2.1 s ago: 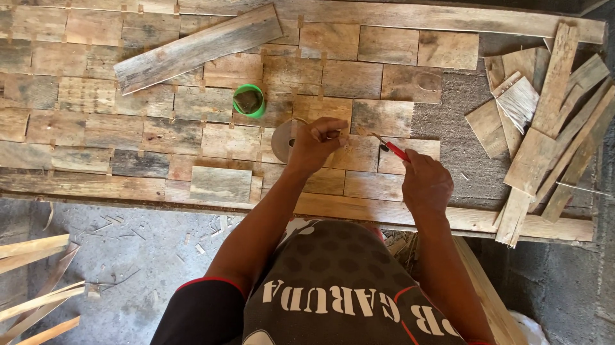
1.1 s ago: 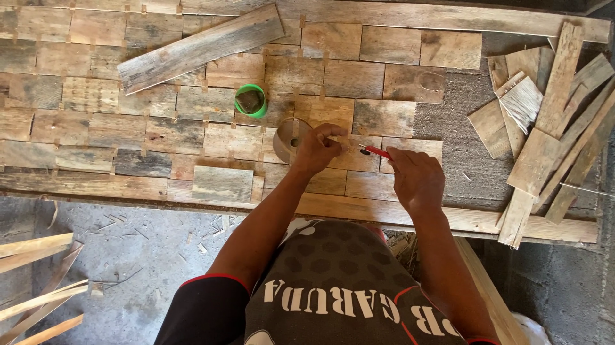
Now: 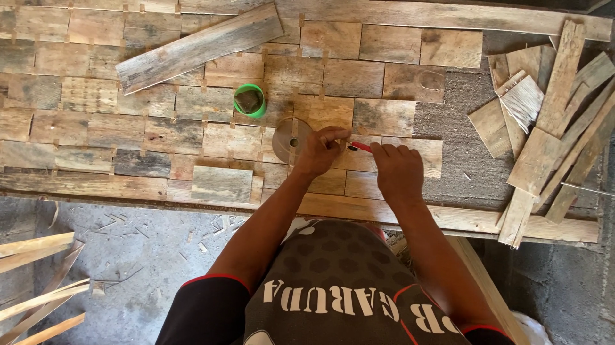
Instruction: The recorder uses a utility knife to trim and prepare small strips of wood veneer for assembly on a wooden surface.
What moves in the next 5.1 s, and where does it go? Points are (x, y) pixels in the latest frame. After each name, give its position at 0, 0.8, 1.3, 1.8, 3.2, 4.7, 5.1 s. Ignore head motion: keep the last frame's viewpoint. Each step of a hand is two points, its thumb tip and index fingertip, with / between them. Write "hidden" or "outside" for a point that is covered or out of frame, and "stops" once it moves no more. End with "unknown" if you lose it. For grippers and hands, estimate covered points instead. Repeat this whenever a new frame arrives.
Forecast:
red utility knife: (362, 147) (380, 152) (368, 151) (366, 149) (379, 154) (361, 150) (356, 155)
right hand: (380, 155)/(375, 144) (391, 162)/(393, 150) (384, 159)/(381, 149) (380, 157)/(379, 147) (392, 162)/(392, 153) (376, 157)/(374, 147) (377, 166)/(371, 155)

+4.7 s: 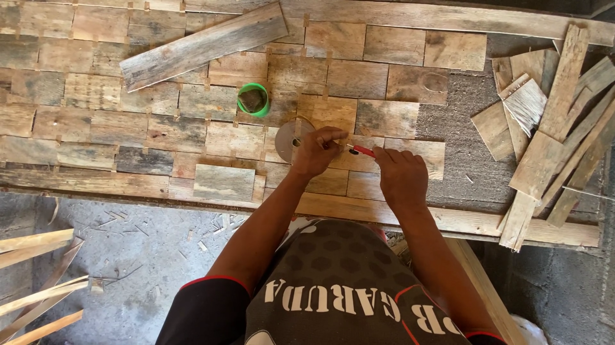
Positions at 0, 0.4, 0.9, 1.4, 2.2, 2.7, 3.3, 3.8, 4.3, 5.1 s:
red utility knife: (364, 150) (359, 155) (380, 157) (371, 155) (365, 154) (364, 153) (369, 156) (381, 158) stops
right hand: (378, 158)/(377, 147) (380, 167)/(373, 155) (392, 166)/(393, 157) (384, 166)/(385, 154) (377, 163)/(378, 151) (379, 161)/(378, 151) (386, 166)/(382, 156) (392, 167)/(394, 160) stops

